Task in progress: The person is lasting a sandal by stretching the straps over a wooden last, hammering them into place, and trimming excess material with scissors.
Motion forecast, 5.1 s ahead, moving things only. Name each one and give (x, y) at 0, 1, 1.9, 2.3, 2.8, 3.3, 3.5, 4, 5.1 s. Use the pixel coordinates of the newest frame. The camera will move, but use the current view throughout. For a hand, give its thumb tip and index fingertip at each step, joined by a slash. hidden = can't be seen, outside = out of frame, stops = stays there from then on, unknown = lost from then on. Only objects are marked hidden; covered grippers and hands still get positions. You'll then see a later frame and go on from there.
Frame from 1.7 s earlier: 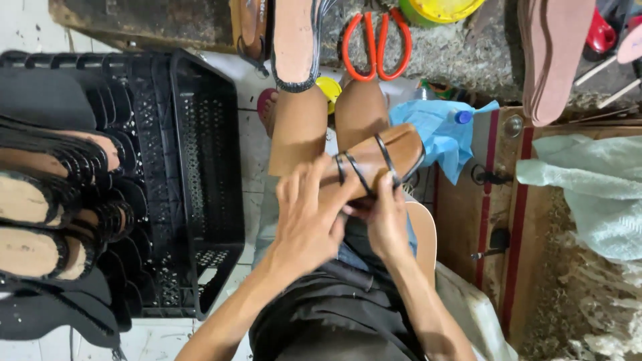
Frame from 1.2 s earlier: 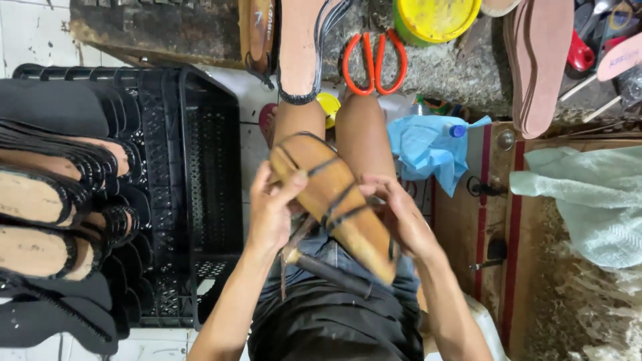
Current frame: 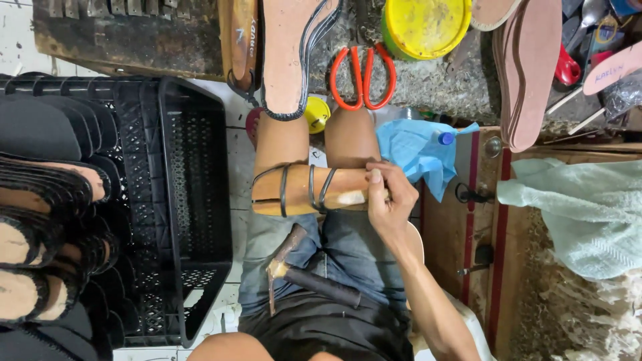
strappy sandal on wooden last: (319, 190) (334, 205) (333, 188) (329, 191) (329, 191) (329, 191) (329, 191) (324, 197) (318, 185)
black braided strap: hidden hidden outside outside outside (419, 106) (388, 209) (396, 304) (358, 209)
left hand: outside (378, 185)/(355, 159) (382, 154)/(371, 124) outside outside outside/(438, 38) (396, 167)/(400, 165) (303, 212)/(314, 198) (332, 200)/(342, 178)
right hand: (377, 173)/(368, 175) outside outside outside outside (419, 164)/(411, 174) (389, 220)/(382, 221) (392, 268)/(364, 266) (366, 215)/(364, 215)

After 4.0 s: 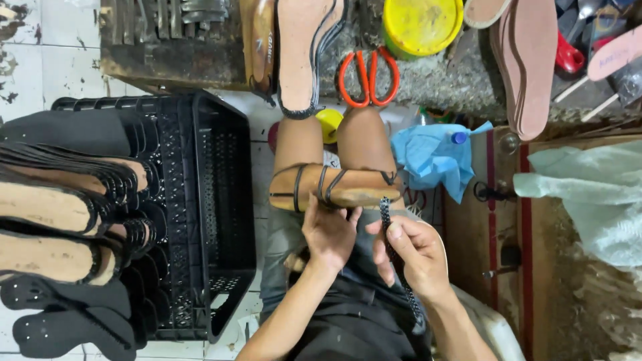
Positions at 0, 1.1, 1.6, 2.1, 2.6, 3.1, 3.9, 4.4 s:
strappy sandal on wooden last: (336, 189) (330, 175) (332, 176) (335, 170) (331, 173) (331, 165) (357, 269) (329, 275)
black braided strap: (397, 263) (366, 191) (372, 185) (375, 183) (387, 219) (376, 178) (357, 247) (347, 271)
left hand: (314, 197)/(326, 186) (342, 185)/(348, 160) (346, 181)/(350, 160) (354, 176)/(376, 170) (349, 168)/(370, 165) (347, 156)/(354, 149) (346, 265)/(342, 229) (329, 247)/(323, 221)
right hand: (392, 227)/(367, 231) (373, 196)/(372, 197) (374, 191)/(372, 193) (374, 185)/(372, 189) (369, 183)/(392, 172) (364, 162)/(388, 157) (377, 259)/(381, 268) (375, 282)/(371, 284)

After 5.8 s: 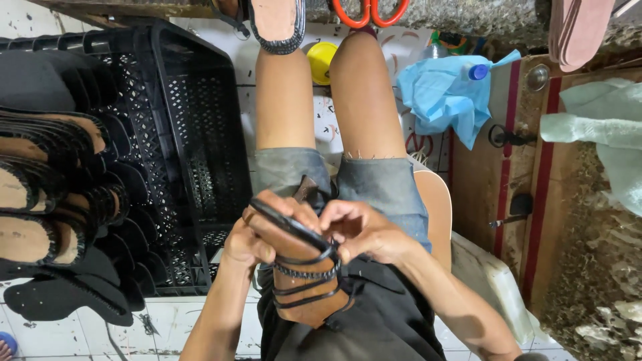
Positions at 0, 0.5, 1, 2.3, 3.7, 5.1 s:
strappy sandal on wooden last: (304, 266) (347, 205) (365, 161) (374, 143) (340, 109) (326, 101)
black-handled hammer: (306, 191) (306, 191) (306, 191) (306, 191) (321, 215) (438, 185)
black braided strap: (306, 273) (344, 218) (351, 178) (357, 140) (349, 90) (337, 87)
left hand: (274, 266)/(287, 218) (325, 197)/(315, 153) (370, 224)/(344, 150) (379, 156)/(358, 114) (360, 105)/(339, 69) (289, 102)/(298, 76)
right hand: (336, 260)/(322, 232) (367, 235)/(350, 175) (371, 176)/(372, 143) (375, 159)/(382, 147) (313, 226)/(331, 210) (412, 187)/(412, 198)

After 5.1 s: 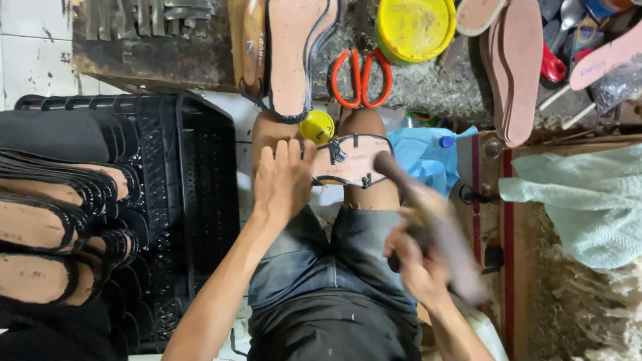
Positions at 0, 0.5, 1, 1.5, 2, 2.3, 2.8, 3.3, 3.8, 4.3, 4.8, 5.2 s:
strappy sandal on wooden last: (326, 161) (327, 162) (321, 163) (320, 167) (320, 165) (320, 166) (322, 167) (325, 166) (322, 170) (321, 169) (311, 178) (312, 190)
black-handled hammer: (421, 229) (450, 226) (374, 193) (402, 213) (343, 211) (377, 231) (450, 274) (397, 215) (431, 222) (391, 188) (313, 277) (313, 277)
black braided strap: (336, 151) (339, 150) (337, 151) (334, 152) (334, 150) (335, 151) (332, 155) (333, 156) (332, 159) (337, 157) (303, 156) (308, 150)
left hand: (296, 161)/(304, 142) (295, 177)/(305, 145) (294, 176)/(304, 145) (293, 186)/(286, 157) (295, 186)/(283, 161) (296, 194)/(283, 162) (303, 177)/(311, 146) (301, 163)/(312, 148) (300, 163)/(310, 150) (301, 168)/(313, 151) (318, 219)/(324, 184) (276, 199)/(340, 176)
right hand: (400, 234)/(400, 243) (385, 216)/(381, 199) (376, 216)/(372, 220) (391, 227)/(369, 204) (347, 224)/(343, 227) (361, 254)/(352, 232) (417, 284)/(406, 252) (385, 224)/(382, 251) (394, 222)/(381, 235) (375, 204)/(377, 226) (340, 256)/(335, 248) (340, 259)/(345, 233)

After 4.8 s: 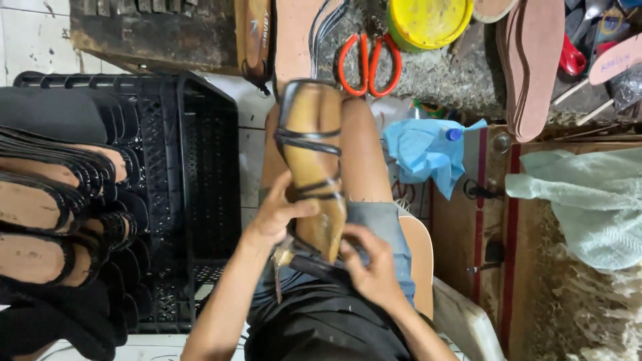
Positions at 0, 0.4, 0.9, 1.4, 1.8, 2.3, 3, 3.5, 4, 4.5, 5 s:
strappy sandal on wooden last: (313, 168) (314, 180) (305, 176) (330, 162) (313, 158) (288, 155) (291, 153) (310, 158) (336, 154) (331, 153) (330, 153)
black braided strap: (306, 144) (311, 139) (294, 132) hidden hidden hidden hidden hidden (343, 139) stops
metal shank strip: hidden outside outside outside outside outside outside (309, 125) (336, 160) (321, 159) (325, 157)
left hand: (318, 210)/(326, 175) (276, 189)/(343, 167) (273, 189)/(334, 161) (317, 172)/(333, 149) (307, 170)/(322, 147) (321, 155)/(303, 139) (305, 151)/(310, 129) (287, 185)/(270, 142) (309, 185)/(289, 141) (306, 183)/(287, 140) (288, 163)/(288, 143)
right hand: (340, 248)/(335, 240) (340, 252)/(345, 225) (341, 242)/(346, 230) (341, 161)/(347, 152) (186, 40)/(180, 30) outside outside (332, 99)/(343, 84) (377, 156)/(371, 150) (358, 149)/(352, 144) (356, 150)/(351, 142)

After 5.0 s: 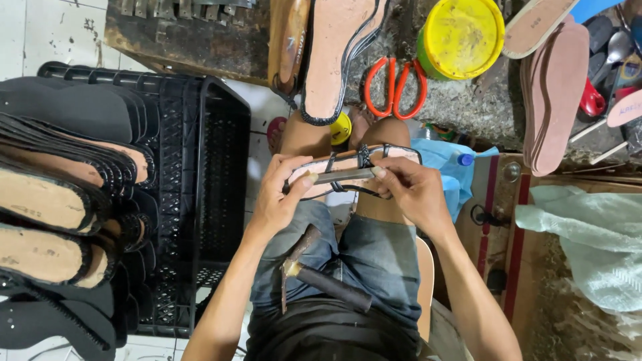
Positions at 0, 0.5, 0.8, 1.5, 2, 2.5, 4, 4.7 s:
strappy sandal on wooden last: (352, 172) (352, 171) (352, 170) (350, 173) (350, 174) (345, 170) (349, 177) (366, 190)
black-handled hammer: (319, 281) (319, 281) (319, 281) (319, 281) (313, 273) (373, 206) (315, 268) (324, 280)
black braided strap: (364, 155) (364, 155) (363, 154) (360, 155) (360, 157) (356, 153) (359, 164) (373, 186)
metal shank strip: (346, 175) (344, 174) (344, 174) (343, 174) (346, 174) (344, 169) (345, 182) (367, 205)
left hand: (309, 178)/(311, 158) (310, 177)/(310, 159) (310, 177)/(309, 157) (309, 176)/(307, 157) (307, 178)/(308, 162) (306, 174)/(301, 156) (309, 183)/(306, 175) (365, 211)/(371, 176)
right hand: (378, 172)/(374, 163) (375, 171)/(374, 160) (371, 171)/(373, 159) (375, 168)/(372, 158) (298, 286)/(300, 262) (341, 224)/(349, 212) (305, 277)/(321, 263) (553, 136)/(557, 133)

